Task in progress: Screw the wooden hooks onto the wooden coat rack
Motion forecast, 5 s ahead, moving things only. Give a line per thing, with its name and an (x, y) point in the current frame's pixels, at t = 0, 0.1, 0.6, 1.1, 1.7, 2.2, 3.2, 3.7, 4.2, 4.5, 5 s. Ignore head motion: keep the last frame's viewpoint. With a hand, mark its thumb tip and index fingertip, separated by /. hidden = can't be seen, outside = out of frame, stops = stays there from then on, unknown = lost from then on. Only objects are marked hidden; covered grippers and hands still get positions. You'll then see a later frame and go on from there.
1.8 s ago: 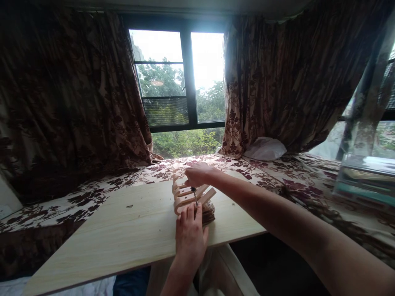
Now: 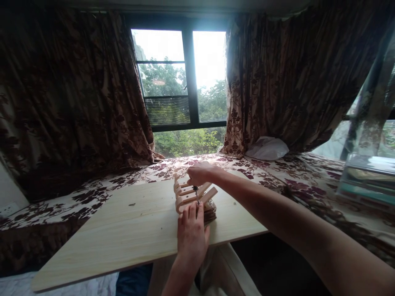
left hand: (203, 224)/(202, 203) (203, 224)/(201, 203) (200, 221)/(201, 202) (202, 222)/(202, 203) (199, 220)/(202, 204) (197, 217)/(201, 207) (193, 217)/(199, 205) (198, 220)/(200, 203) stops
right hand: (188, 185)/(191, 180) (189, 186)/(191, 181) (187, 186)/(189, 181) (189, 186)/(191, 181) (176, 184)/(177, 179) (173, 180)/(175, 179) (182, 177)/(182, 178) (187, 185)/(189, 183) (192, 185)/(195, 181) (191, 187)/(193, 184) (188, 187)/(191, 183)

